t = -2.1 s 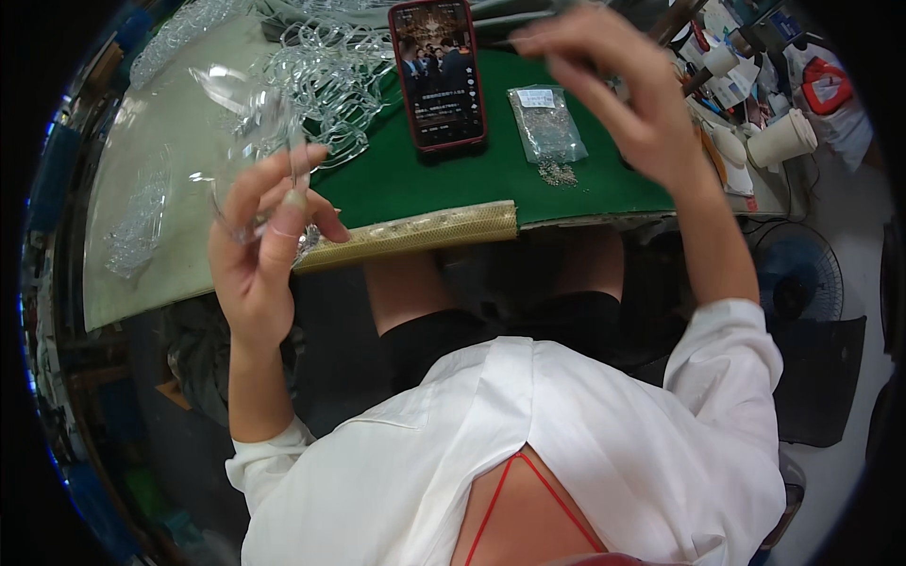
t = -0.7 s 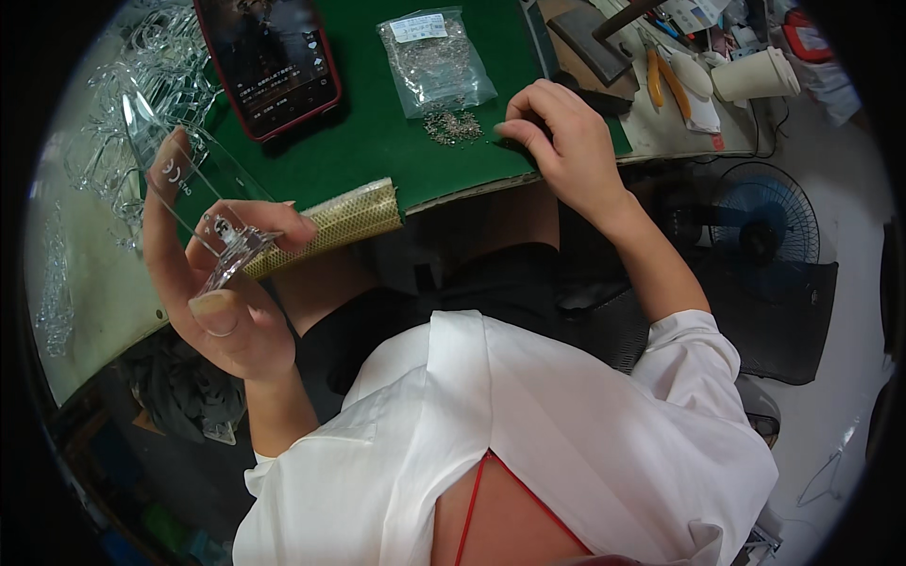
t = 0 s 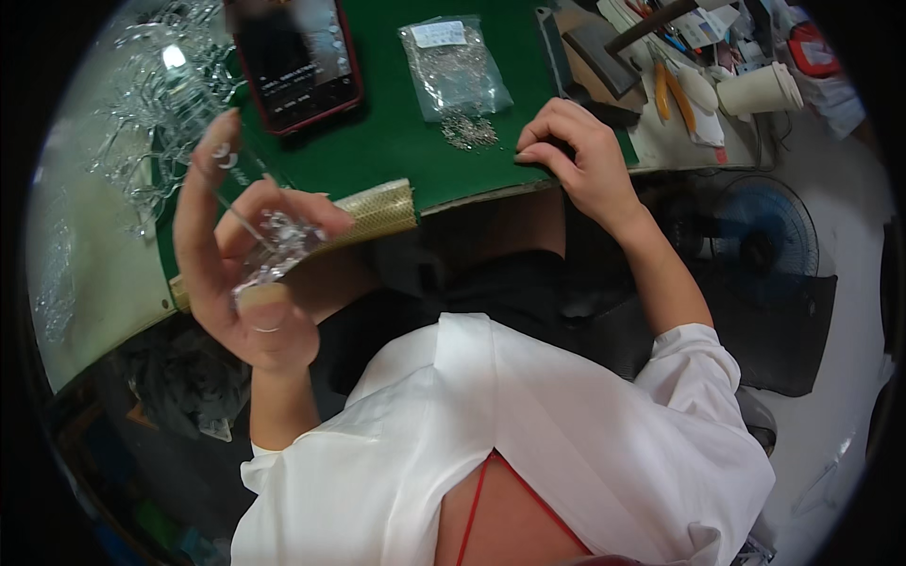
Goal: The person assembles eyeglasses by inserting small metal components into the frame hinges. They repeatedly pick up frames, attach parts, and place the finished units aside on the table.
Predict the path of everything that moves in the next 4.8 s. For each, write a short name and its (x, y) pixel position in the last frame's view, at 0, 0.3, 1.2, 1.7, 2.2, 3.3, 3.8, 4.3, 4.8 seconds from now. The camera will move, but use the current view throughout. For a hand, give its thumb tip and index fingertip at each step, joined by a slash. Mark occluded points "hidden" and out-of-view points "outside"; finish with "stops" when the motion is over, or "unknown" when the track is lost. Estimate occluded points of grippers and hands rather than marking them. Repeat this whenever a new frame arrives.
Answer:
clear plastic eyeglass frame: (272, 248) (411, 286) (569, 179) (571, 183) (573, 186) (584, 181) (585, 177) (586, 175) (595, 167)
left hand: (241, 314)/(211, 128) (443, 341)/(369, 88) (566, 214)/(574, 80) (571, 215)/(574, 83) (571, 216)/(575, 82) (596, 227)/(593, 84) (604, 228)/(594, 89) (585, 219)/(594, 81) (594, 203)/(602, 75)
right hand: (526, 152)/(531, 144) (524, 145)/(533, 142) (601, 161)/(620, 138) (611, 162)/(617, 136) (619, 163)/(617, 133) (620, 166)/(629, 135) (610, 163)/(630, 133) (608, 167)/(662, 108) (609, 128)/(664, 108)

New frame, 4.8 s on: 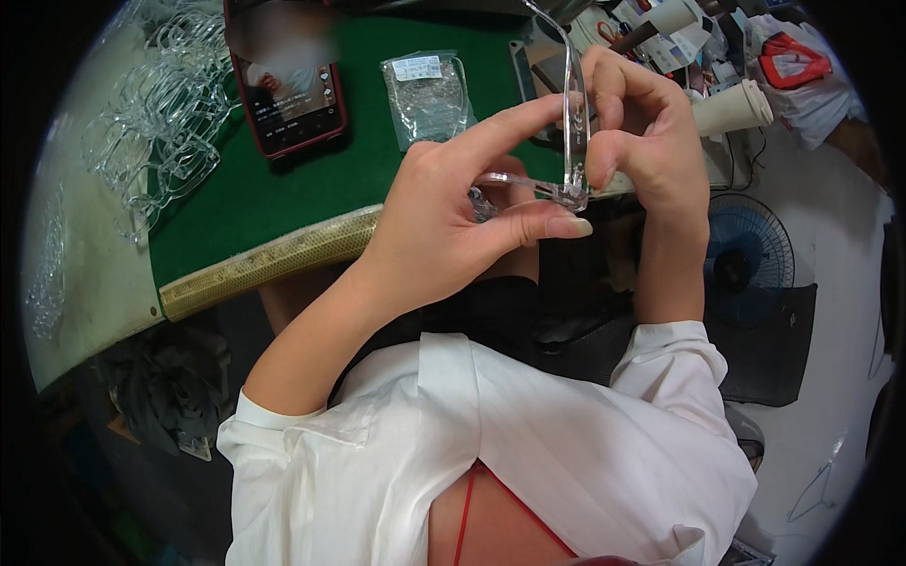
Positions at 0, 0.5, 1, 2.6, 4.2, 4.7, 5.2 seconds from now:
clear plastic eyeglass frame: (549, 190) (557, 177) (589, 96) (664, 29) (321, 254) (332, 249) (377, 228)
left hand: (549, 223)/(555, 105) (569, 216)/(561, 88) (600, 128)/(583, 38) (644, 61)/(648, 36) (302, 292)/(265, 108) (332, 281)/(275, 114) (397, 259)/(324, 77)
right hand: (561, 153)/(615, 131) (577, 146)/(609, 118) (632, 101)/(598, 68) unknown

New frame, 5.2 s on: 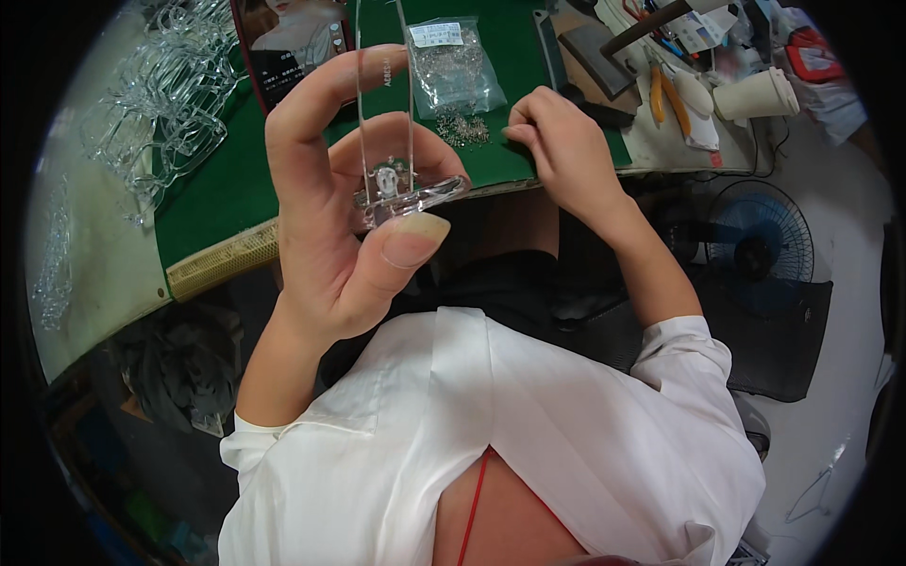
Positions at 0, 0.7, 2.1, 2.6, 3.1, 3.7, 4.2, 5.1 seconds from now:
clear plastic eyeglass frame: (401, 198) (557, 182) (567, 184) (563, 191) (562, 188) (560, 184) (560, 173) (575, 179)
left hand: (425, 234)/(340, 33) (578, 206)/(546, 78) (583, 209)/(563, 97) (582, 217)/(560, 93) (590, 221)/(561, 95) (599, 218)/(559, 96) (595, 201)/(563, 90) (612, 214)/(571, 81)
right hand: (513, 127)/(525, 127) (582, 159)/(594, 121) (575, 160)/(598, 126) (569, 165)/(594, 135) (570, 164)/(590, 133) (570, 169)/(594, 139) (569, 157)/(591, 129) (580, 181)/(616, 126)

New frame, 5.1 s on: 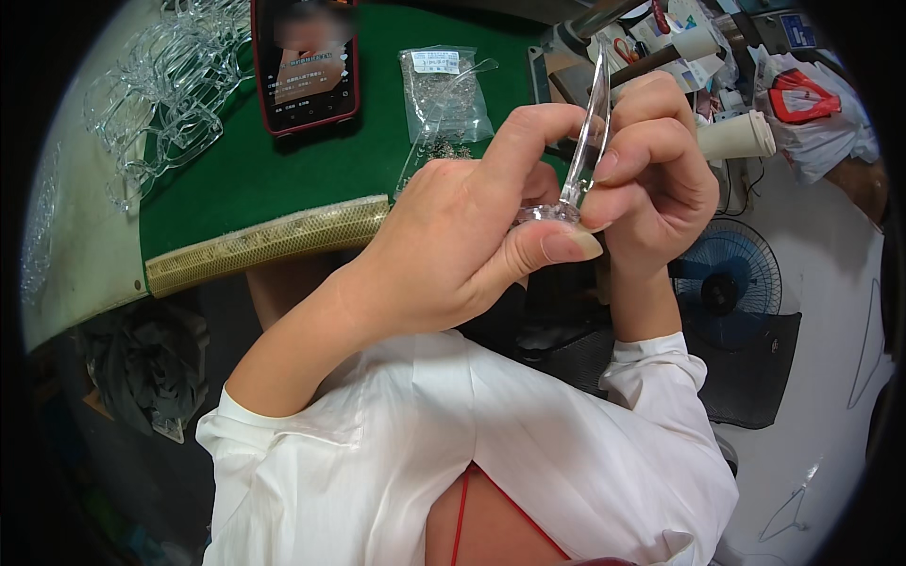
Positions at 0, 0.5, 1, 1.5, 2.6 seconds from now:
clear plastic eyeglass frame: (555, 211) (576, 144) (666, 94) (683, 70) (608, 59)
left hand: (588, 244)/(560, 120) (605, 170)/(561, 63) (632, 115)/(612, 102) (671, 90)/(647, 83) (597, 107)/(605, 90)
right hand: (560, 213)/(597, 165) (589, 138)/(583, 120) (700, 85)/(678, 71) (709, 57)/(696, 54) (830, 123)/(834, 110)

